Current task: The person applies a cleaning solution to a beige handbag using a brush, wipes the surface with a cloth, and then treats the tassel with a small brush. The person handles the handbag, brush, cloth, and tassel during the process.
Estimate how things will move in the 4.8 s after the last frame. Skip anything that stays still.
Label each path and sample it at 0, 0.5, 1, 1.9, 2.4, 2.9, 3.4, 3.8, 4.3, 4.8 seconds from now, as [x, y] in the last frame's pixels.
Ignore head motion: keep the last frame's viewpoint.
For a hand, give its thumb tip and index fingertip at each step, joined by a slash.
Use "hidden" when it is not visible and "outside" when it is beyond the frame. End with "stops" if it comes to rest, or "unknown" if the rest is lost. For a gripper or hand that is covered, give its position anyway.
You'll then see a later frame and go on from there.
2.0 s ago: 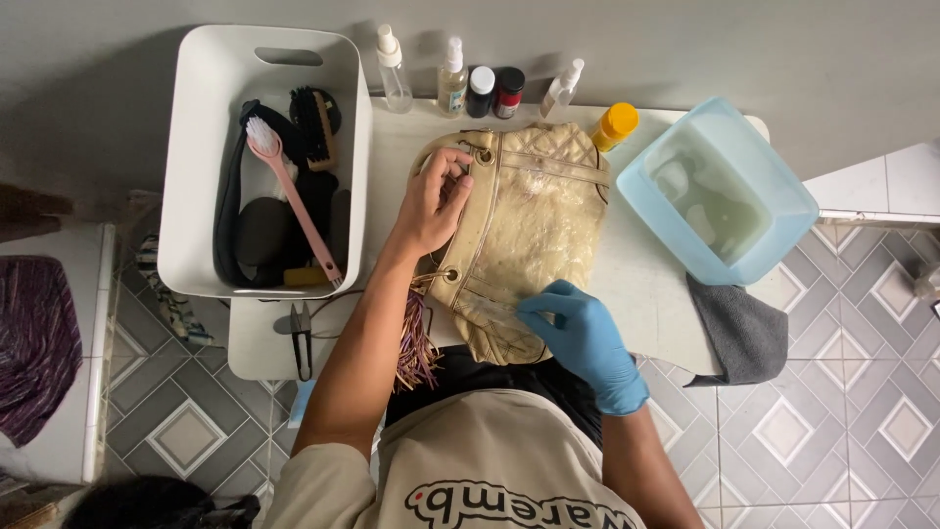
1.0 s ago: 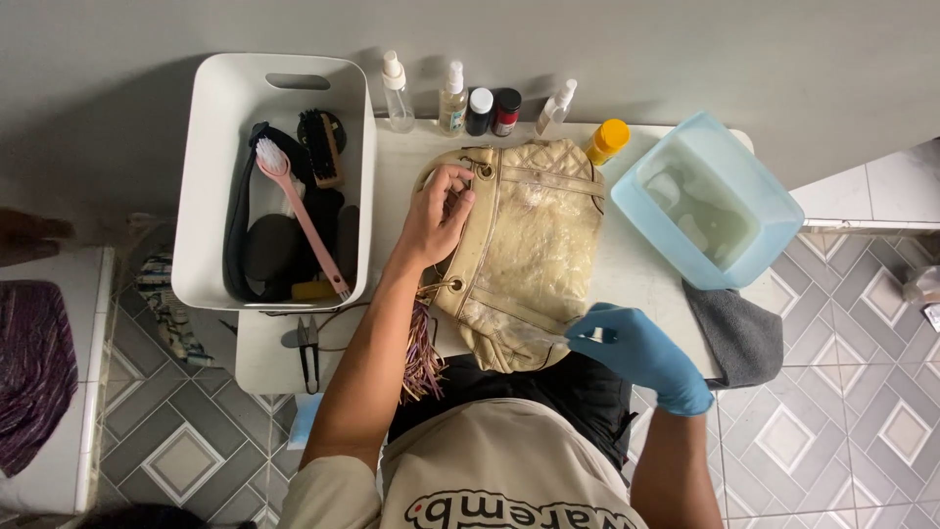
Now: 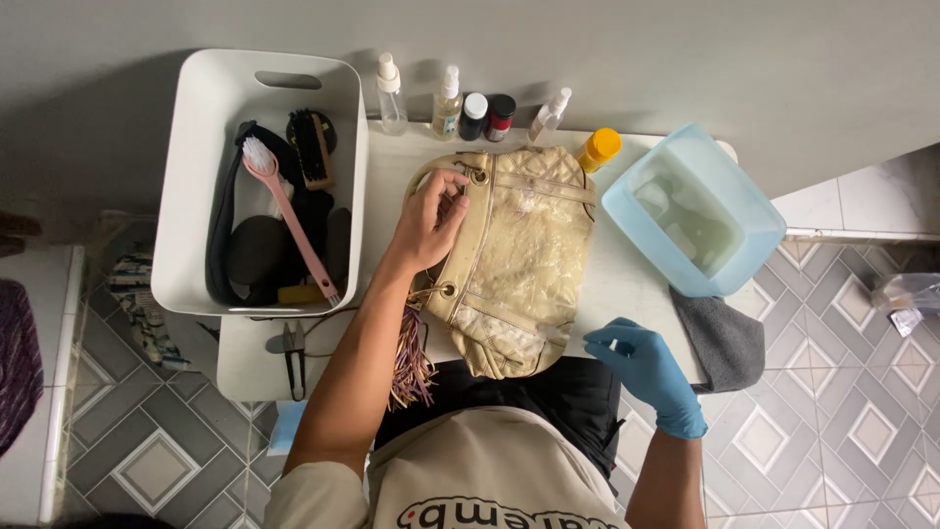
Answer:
small clear toothbrush: [573, 341] [587, 283] [549, 299] [550, 250] [545, 234] [551, 244] [601, 249] [638, 216] [650, 181] [653, 184]
right hand: [588, 347]/[587, 341] [595, 297]/[596, 290] [565, 306]/[566, 306] [553, 252]/[557, 250] [549, 242]/[554, 239] [563, 256]/[569, 254] [609, 261]/[613, 261] [637, 226]/[638, 212] [662, 195]/[666, 177] [804, 355]/[788, 354]

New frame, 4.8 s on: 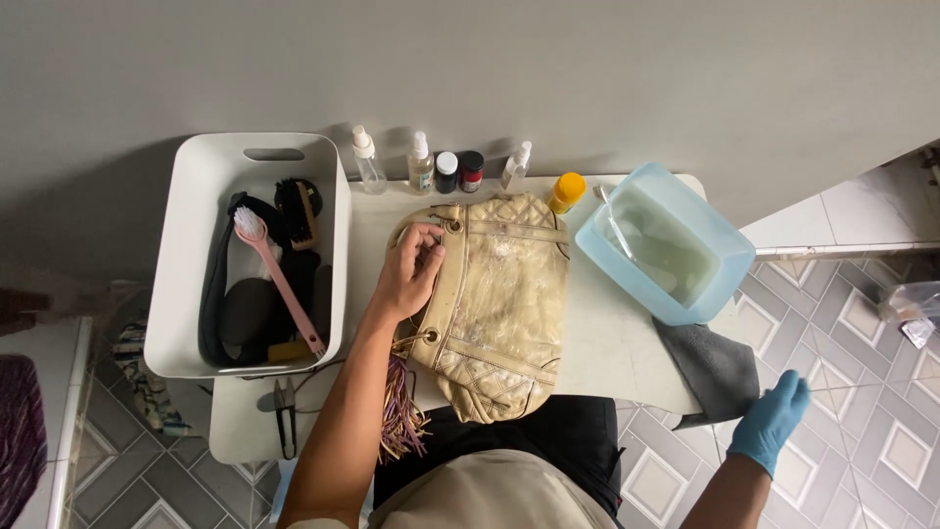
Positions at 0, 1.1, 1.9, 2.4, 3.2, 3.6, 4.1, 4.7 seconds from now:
gray cloth: [715, 370] [746, 392] [583, 321] [559, 326] [588, 304] [591, 304] [591, 319] [602, 329]
right hand: [794, 378]/[779, 379] [656, 372]/[641, 351] [503, 339]/[497, 316] [543, 343]/[543, 289] [469, 264]/[511, 212] [470, 265]/[488, 218] [474, 282]/[454, 280] [534, 248]/[532, 226]

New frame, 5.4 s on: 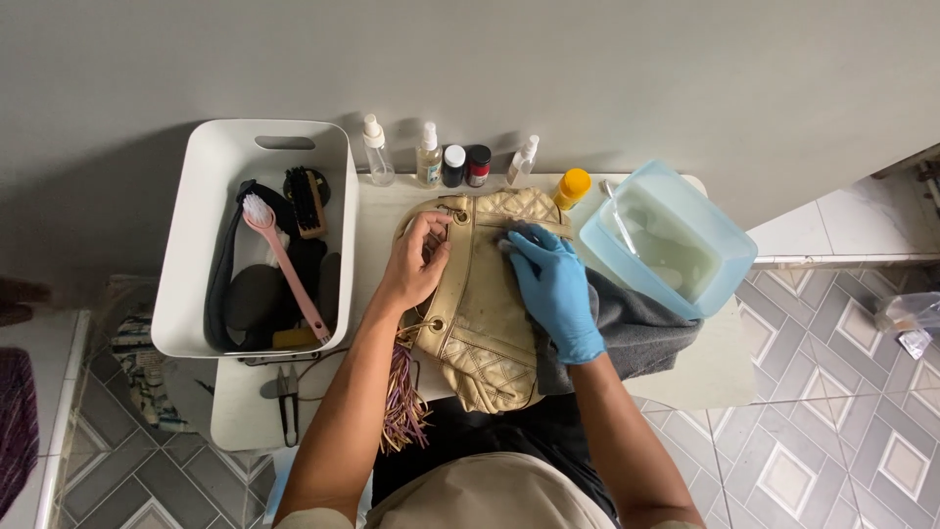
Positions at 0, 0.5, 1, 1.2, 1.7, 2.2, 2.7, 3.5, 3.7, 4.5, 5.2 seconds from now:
gray cloth: [609, 326] [587, 311] [589, 324] [604, 324] [608, 318] [600, 316] [636, 337] [587, 353] [586, 354] [598, 356] [613, 359]
right hand: [509, 255]/[505, 230] [465, 249]/[461, 234] [477, 346]/[465, 337] [506, 351]/[494, 336] [540, 267]/[537, 239] [510, 271]/[494, 255] [566, 294]/[566, 281] [464, 375]/[452, 348] [460, 380]/[445, 339] [523, 394]/[506, 378] [583, 372]/[570, 352]

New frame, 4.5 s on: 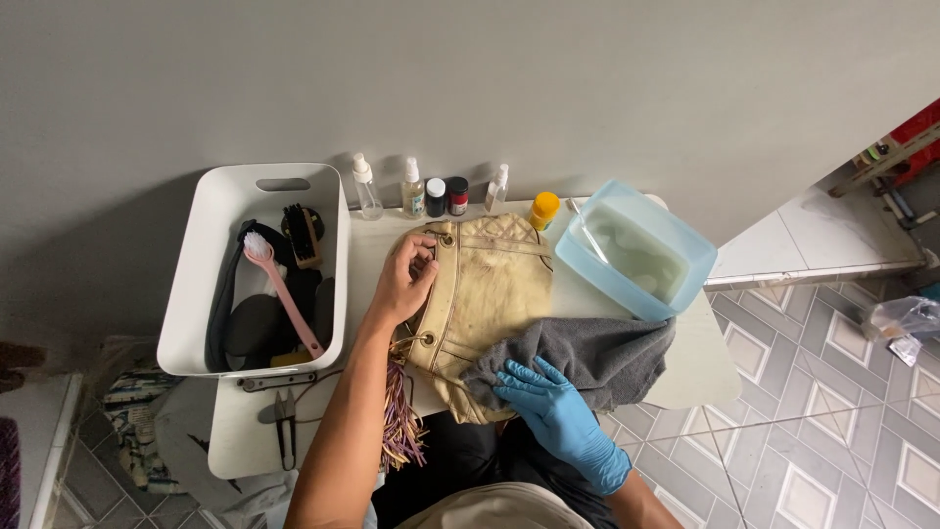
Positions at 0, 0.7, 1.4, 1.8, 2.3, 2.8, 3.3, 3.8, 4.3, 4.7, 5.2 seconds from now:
gray cloth: [580, 359] [593, 357] [566, 351] [561, 346] [567, 350] [574, 356] [610, 350] [603, 339] [610, 349] stops
right hand: [513, 403]/[495, 389] [566, 372]/[553, 355] [452, 360]/[444, 329] [454, 360]/[446, 337] [455, 360]/[450, 337] [464, 361]/[451, 346] [568, 383]/[558, 373] [505, 288]/[519, 239] [524, 305]/[521, 285] [565, 325]/[559, 323] [537, 295]/[531, 270]

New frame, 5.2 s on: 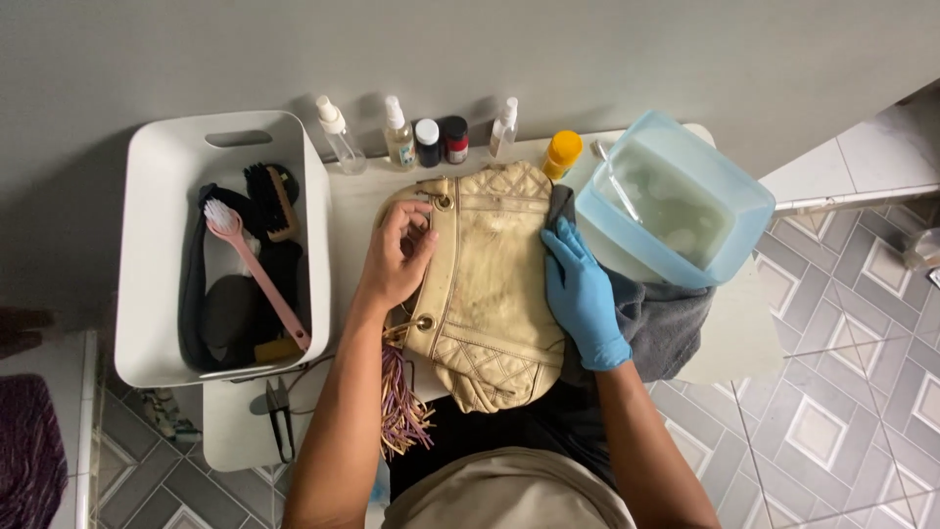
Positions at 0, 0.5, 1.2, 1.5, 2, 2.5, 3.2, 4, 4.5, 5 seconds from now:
gray cloth: [643, 320] [645, 322] [595, 308] [589, 302] [592, 302] [579, 297] [594, 303] [582, 327] [677, 349] [700, 347]
left hand: [431, 231]/[428, 211] [430, 226]/[424, 209] [420, 222]/[425, 204] [426, 227]/[430, 205] [419, 221]/[430, 206] [407, 218]/[425, 204] [395, 218]/[423, 201] [399, 220]/[427, 203] stops
right hand: [552, 259]/[545, 230] [571, 335]/[550, 321] [473, 213]/[457, 200] [451, 226]/[450, 210] [444, 243]/[442, 236] [424, 279]/[422, 271] [444, 225]/[449, 212] [445, 353]/[437, 346] [815, 371]/[812, 362] unknown

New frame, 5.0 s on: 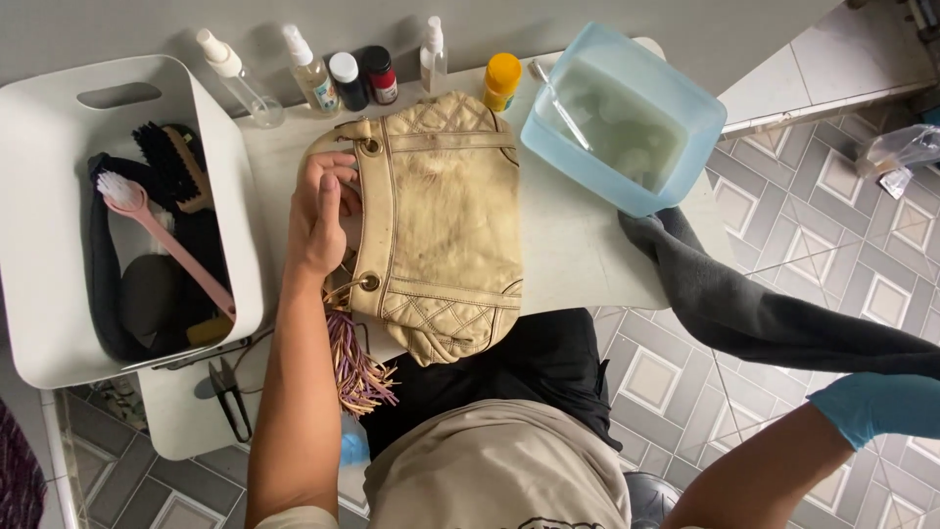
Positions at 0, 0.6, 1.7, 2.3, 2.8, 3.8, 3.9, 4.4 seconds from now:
gray cloth: [654, 274] [678, 270] stops
black thread snips: [229, 398] [229, 398] [229, 398] [229, 398] [229, 398] [229, 398] [222, 399] [217, 427]
left hand: [325, 176]/[348, 164] [326, 179]/[349, 166] [346, 198]/[353, 156] [346, 194]/[352, 154] [343, 199]/[350, 156] [250, 395]/[189, 392] [243, 395]/[196, 393] [235, 425]/[222, 438]

